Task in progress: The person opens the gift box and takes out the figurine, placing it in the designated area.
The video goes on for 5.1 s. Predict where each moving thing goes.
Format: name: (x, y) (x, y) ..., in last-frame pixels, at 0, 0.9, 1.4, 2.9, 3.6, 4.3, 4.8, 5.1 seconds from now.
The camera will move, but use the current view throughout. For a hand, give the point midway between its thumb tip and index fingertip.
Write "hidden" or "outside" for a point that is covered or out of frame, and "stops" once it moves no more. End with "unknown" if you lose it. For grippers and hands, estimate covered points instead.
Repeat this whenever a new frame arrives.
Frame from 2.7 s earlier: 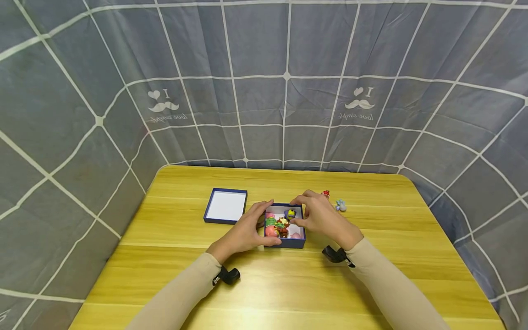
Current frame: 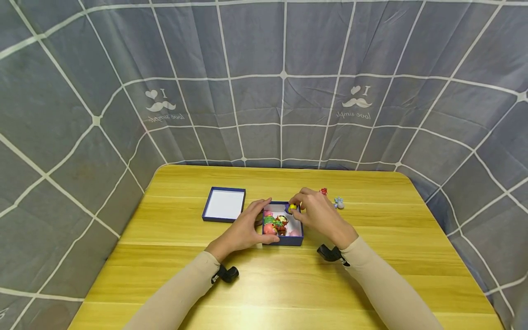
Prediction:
yellow and dark blue figurine: (291, 208) (293, 208) (296, 207) (322, 207) (332, 208) (345, 206) (351, 203) (354, 202)
right hand: (289, 209) (292, 209) (295, 208) (322, 207) (334, 208) (346, 205) (352, 202) (355, 200)

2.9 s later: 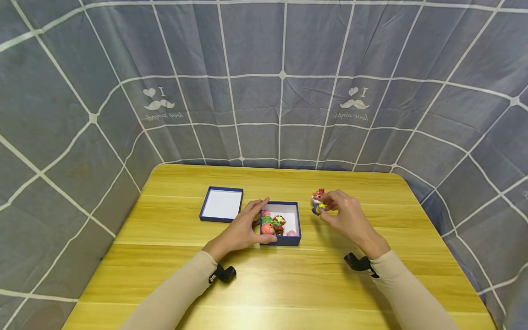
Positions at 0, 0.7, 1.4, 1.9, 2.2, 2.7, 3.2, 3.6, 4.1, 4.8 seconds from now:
yellow and dark blue figurine: (319, 207) (330, 208) (342, 206) (348, 203) (351, 202) (353, 202) (356, 201) stops
right hand: (319, 207) (331, 208) (343, 205) (349, 202) (352, 201) (355, 200) stops

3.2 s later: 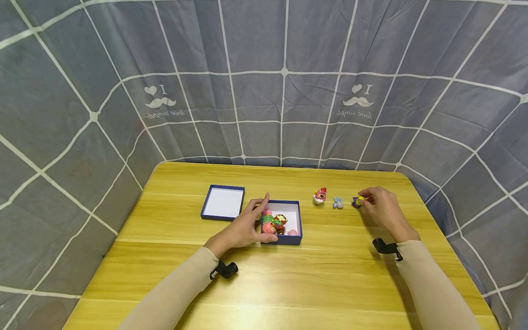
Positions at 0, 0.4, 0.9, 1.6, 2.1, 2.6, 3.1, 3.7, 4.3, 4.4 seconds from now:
right hand: (358, 199) (360, 198) (360, 199) (360, 200) (359, 199) (357, 198) (353, 198) (348, 199) (340, 202) (339, 203)

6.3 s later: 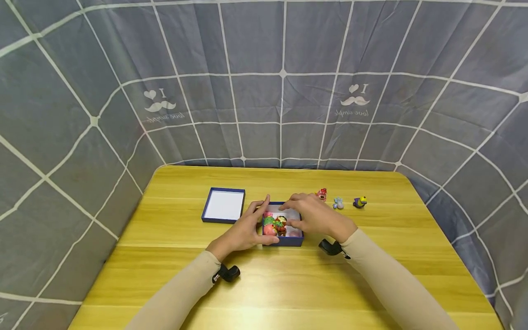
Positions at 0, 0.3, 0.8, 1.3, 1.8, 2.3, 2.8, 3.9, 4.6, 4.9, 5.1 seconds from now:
green and red-brown figurine: (280, 223) (280, 223) (280, 223) (281, 222) (280, 221) (280, 219) (285, 214) (292, 214) (297, 213) (300, 209) (303, 208)
right hand: (281, 218) (278, 222) (276, 224) (275, 229) (274, 226) (274, 221) (278, 218) (284, 217) (292, 211) (295, 205) (298, 204)

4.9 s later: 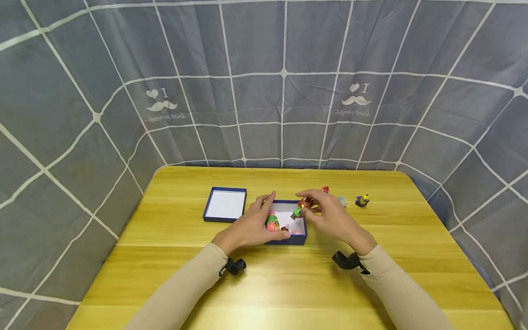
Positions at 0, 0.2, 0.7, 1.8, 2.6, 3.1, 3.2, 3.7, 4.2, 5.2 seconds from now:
green and red-brown figurine: (302, 207) (306, 206) (315, 205) (326, 207) (326, 212) stops
right hand: (297, 203) (300, 202) (310, 206) (321, 208) (321, 211) (320, 210) (321, 210) (320, 214) (321, 215) (319, 209)

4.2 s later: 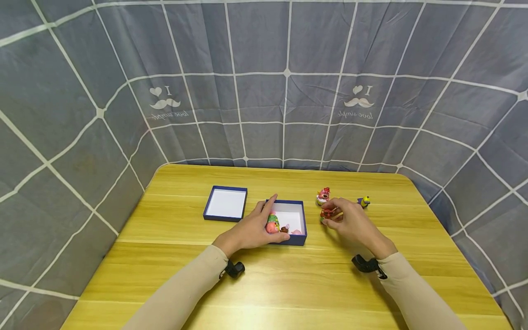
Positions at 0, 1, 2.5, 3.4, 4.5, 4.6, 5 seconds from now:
right hand: (321, 216) (320, 210) (275, 220) (266, 226) (270, 225) (270, 223) (271, 220)

